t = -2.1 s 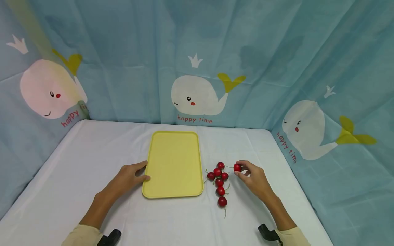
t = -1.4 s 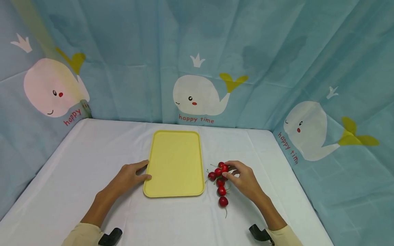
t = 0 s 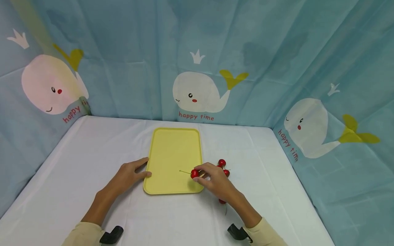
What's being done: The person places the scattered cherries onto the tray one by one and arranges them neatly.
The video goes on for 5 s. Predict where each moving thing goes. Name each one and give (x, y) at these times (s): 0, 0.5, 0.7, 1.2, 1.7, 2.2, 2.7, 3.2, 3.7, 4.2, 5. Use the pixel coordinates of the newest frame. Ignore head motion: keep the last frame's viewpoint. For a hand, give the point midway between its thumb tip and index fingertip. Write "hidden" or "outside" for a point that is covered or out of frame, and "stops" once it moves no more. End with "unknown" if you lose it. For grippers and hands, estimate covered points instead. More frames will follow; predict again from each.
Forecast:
red cherry with straight stem: (195, 174) (185, 179) (181, 181) (172, 184) (167, 185) stops
right hand: (190, 177) (179, 182) (176, 184) (166, 187) (160, 189) (159, 189) (162, 186) (172, 184) (184, 185) (196, 188) (210, 194)

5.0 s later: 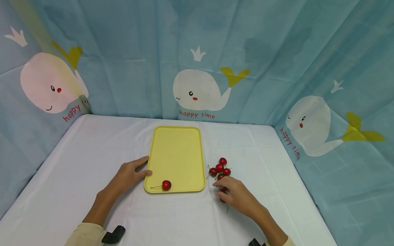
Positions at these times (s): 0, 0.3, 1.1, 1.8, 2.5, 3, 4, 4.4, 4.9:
dark red cherry: (223, 200) (223, 200) (226, 199) (226, 198) (220, 189) (213, 180) (202, 174) (196, 172) (188, 174)
right hand: (211, 193) (215, 195) (220, 201) (218, 203) (216, 194) (207, 184) (196, 178) (189, 176) (182, 177)

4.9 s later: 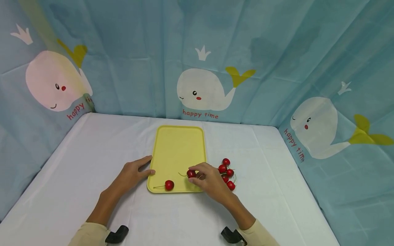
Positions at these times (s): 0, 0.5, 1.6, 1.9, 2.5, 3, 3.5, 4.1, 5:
dark red cherry: (191, 174) (185, 174) (175, 173) (173, 173) (171, 173) (168, 175) stops
right hand: (185, 177) (178, 176) (167, 176) (165, 176) (162, 175) (162, 174) (167, 174) (176, 175) (194, 177)

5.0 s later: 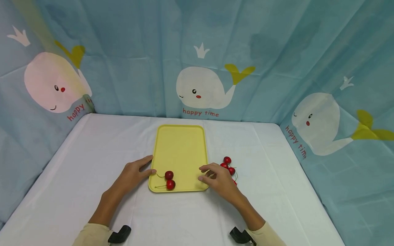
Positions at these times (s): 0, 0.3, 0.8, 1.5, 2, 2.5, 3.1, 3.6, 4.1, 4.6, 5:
red cherry with curved stem: (235, 183) hidden hidden hidden (232, 184) (236, 184) (240, 183) (240, 183) (240, 179) (232, 176) (223, 173)
right hand: (195, 176) (201, 177) (211, 179) (223, 182) (226, 186) (231, 185) (234, 185) (236, 185) (235, 180) (228, 177) (218, 174)

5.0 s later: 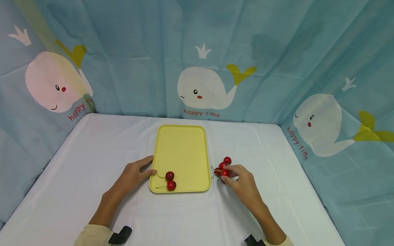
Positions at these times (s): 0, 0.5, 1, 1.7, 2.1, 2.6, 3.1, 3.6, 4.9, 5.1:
red cherry with curved stem: (225, 174) (214, 172) (204, 168) (195, 167) (188, 165) (179, 165) (175, 165) stops
right hand: (219, 175) (208, 173) (199, 170) (188, 169) (181, 166) (172, 166) (167, 167) (165, 167) (177, 167) (180, 167)

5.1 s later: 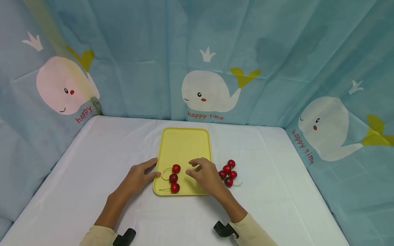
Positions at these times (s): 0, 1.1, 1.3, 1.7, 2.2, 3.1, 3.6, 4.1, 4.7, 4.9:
red cherry with curved stem: (233, 174) (233, 174) (233, 174) (233, 174) (233, 174) (233, 175) (234, 174) (228, 171) (219, 168) (215, 166)
right hand: (183, 169) (205, 174) (209, 174) (216, 174) (228, 175) (230, 177) (229, 176) (224, 172) (215, 169) (210, 167)

